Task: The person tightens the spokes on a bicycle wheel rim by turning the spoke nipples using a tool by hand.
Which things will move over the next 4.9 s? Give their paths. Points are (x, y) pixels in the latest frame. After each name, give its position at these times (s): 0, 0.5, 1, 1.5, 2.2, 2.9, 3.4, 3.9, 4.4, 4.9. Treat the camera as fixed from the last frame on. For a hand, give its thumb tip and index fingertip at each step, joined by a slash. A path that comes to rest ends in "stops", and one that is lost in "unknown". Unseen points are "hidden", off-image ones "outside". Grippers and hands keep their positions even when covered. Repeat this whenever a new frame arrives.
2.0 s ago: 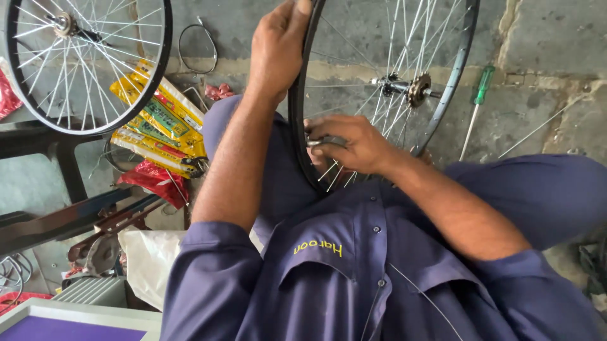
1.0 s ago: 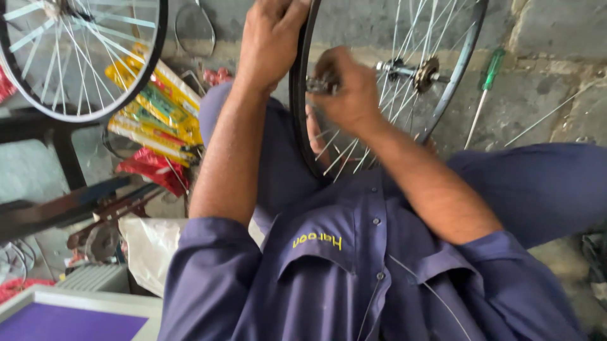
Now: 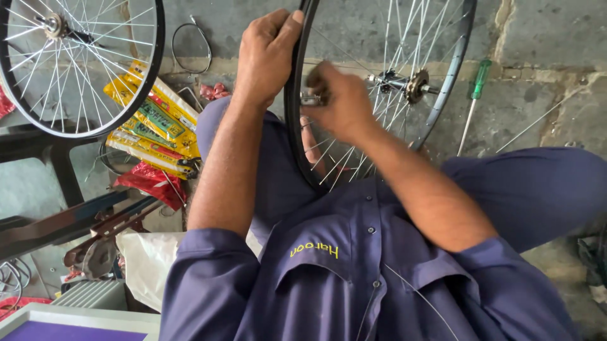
black bicycle wheel with sprocket hub: (387, 79) (390, 82) (387, 77) (389, 76) (386, 81) (381, 75) (382, 72) (380, 64) (383, 71) (384, 70)
small round metal spoke wrench: (312, 97) (313, 98) (309, 92) (312, 96) (308, 97) (299, 120) (303, 133) (297, 114) (303, 124) (302, 120)
left hand: (298, 13)/(288, 40) (299, 14)/(289, 40) (299, 13)/(291, 39) (301, 13)/(291, 39) (301, 13)/(292, 38) (312, 0)/outside outside outside outside/(296, 5) outside
right hand: (303, 107)/(311, 84) (309, 114)/(310, 89) (311, 105)/(308, 82) (303, 101)/(313, 84) (308, 107)/(319, 90) (302, 131)/(287, 114) (307, 141)/(304, 138) (302, 114)/(297, 104) (309, 132)/(310, 116) (302, 131)/(303, 115)

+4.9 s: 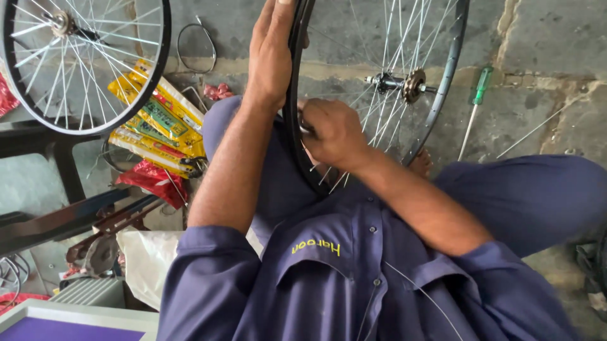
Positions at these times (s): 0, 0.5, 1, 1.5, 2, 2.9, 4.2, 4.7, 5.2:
small round metal spoke wrench: (303, 127) (305, 128) (313, 129) (302, 118) (303, 135) (307, 136) (303, 115) (315, 135) (307, 100)
left hand: outside/(305, 10) (285, 9)/(301, 18) (283, 6)/(297, 23) (283, 7)/(299, 30) outside/(301, 14) (298, 19)/(304, 18) (312, 5)/(304, 30) (301, 12)/(304, 13) (293, 23)/(298, 42)
right hand: (303, 138)/(305, 122) (310, 139)/(304, 119) (303, 141)/(309, 119) (304, 131)/(305, 122) (304, 142)/(306, 125) (304, 146)/(306, 129) (303, 117)/(306, 111) (318, 141)/(317, 125) (313, 106)/(314, 89)

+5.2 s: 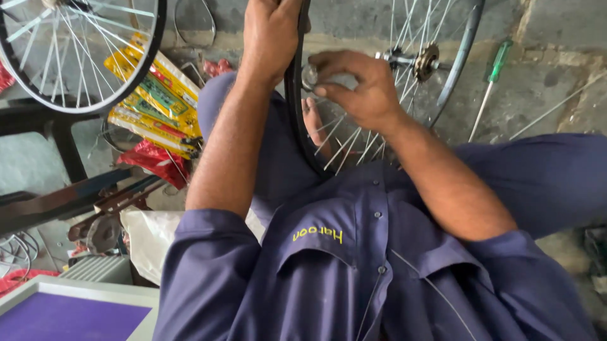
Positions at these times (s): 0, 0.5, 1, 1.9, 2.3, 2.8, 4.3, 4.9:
small round metal spoke wrench: (309, 78) (309, 81) (310, 77) (310, 84) (312, 80) (311, 77) (308, 111) (309, 118)
left hand: outside/(300, 10) outside outside outside outside outside outside outside
right hand: (316, 83)/(317, 65) (303, 91)/(309, 66) (312, 91)/(310, 73) (309, 90)/(317, 65) (308, 93)/(309, 72) (301, 90)/(306, 65) (313, 116)/(305, 101) (299, 125)/(303, 107)

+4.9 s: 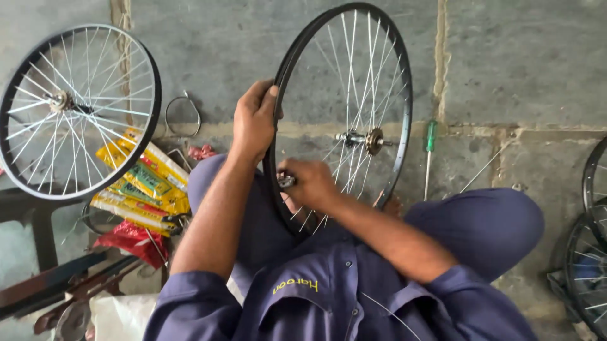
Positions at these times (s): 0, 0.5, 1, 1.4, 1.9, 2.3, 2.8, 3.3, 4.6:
small round metal spoke wrench: (286, 180) (283, 172) (282, 178) (282, 176) (280, 166) (285, 169) (283, 177) (285, 179) (289, 139)
left hand: (276, 88)/(279, 84) (281, 84)/(285, 80) (268, 86)/(272, 83) (278, 77)/(283, 87) (276, 74)/(281, 82) (277, 80)/(280, 74) (279, 85)/(283, 81) (278, 84)/(282, 81) (275, 92)/(274, 96)
right hand: (278, 186)/(281, 171) (284, 183)/(286, 175) (284, 192)/(277, 176) (281, 182)/(276, 163) (283, 173)/(282, 165) (290, 185)/(283, 174) (282, 184)/(281, 171) (285, 184)/(284, 168) (286, 146)/(294, 129)

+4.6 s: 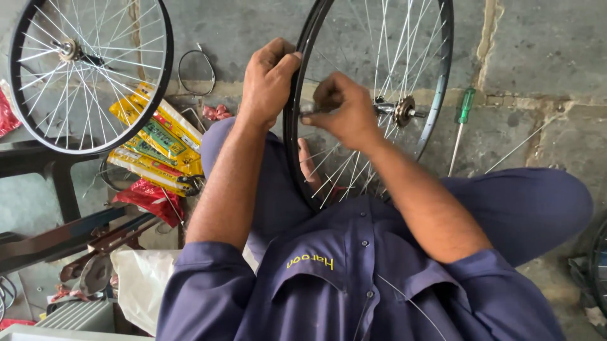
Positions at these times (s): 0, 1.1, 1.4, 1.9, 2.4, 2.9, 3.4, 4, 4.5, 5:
small round metal spoke wrench: (308, 110) (308, 118) (308, 114) (308, 116) (303, 119) (308, 118) (309, 111) (312, 106) (308, 144) (313, 97)
left hand: (297, 54)/(296, 60) (295, 39)/(299, 67) (302, 49)/(292, 75) (307, 45)/(293, 72) (302, 49)/(290, 75) (303, 43)/(290, 68) (302, 44)/(290, 67) (305, 41)/(289, 66) (307, 39)/(306, 54) (298, 35)/(299, 64)
right hand: (305, 118)/(315, 99) (299, 123)/(308, 105) (306, 127)/(316, 110) (301, 117)/(311, 105) (295, 126)/(302, 106) (303, 124)/(309, 108) (300, 123)/(305, 103) (307, 121)/(305, 99) (309, 146)/(308, 134) (314, 98)/(313, 88)

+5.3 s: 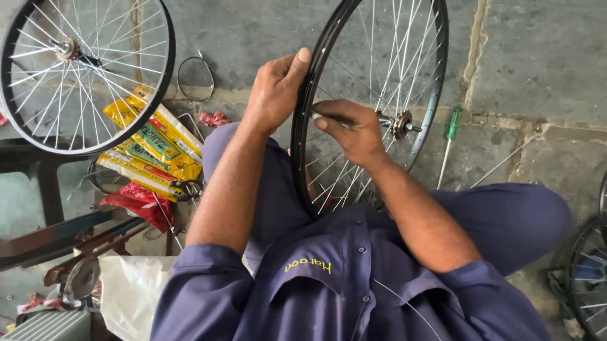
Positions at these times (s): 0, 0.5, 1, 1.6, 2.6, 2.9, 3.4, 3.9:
black bicycle wheel with sprocket hub: (377, 117) (377, 112) (377, 115) (385, 117) (388, 116) (390, 113) (402, 124) (396, 117)
small round metal spoke wrench: (317, 116) (314, 117) (307, 121) (307, 121) (311, 131) (319, 124) (360, 146) (367, 139)
left hand: (303, 48)/(302, 78) (302, 48)/(301, 80) (299, 50)/(295, 84) (296, 49)/(288, 89) (301, 57)/(295, 93) (302, 57)/(300, 88) (368, 130)/(347, 103) (368, 118)/(349, 105)
right hand: (318, 118)/(316, 108) (307, 124)/(311, 105) (315, 132)/(314, 119) (308, 133)/(307, 113) (304, 137)/(311, 121) (322, 127)/(307, 115) (357, 148)/(354, 131) (359, 140)/(365, 134)

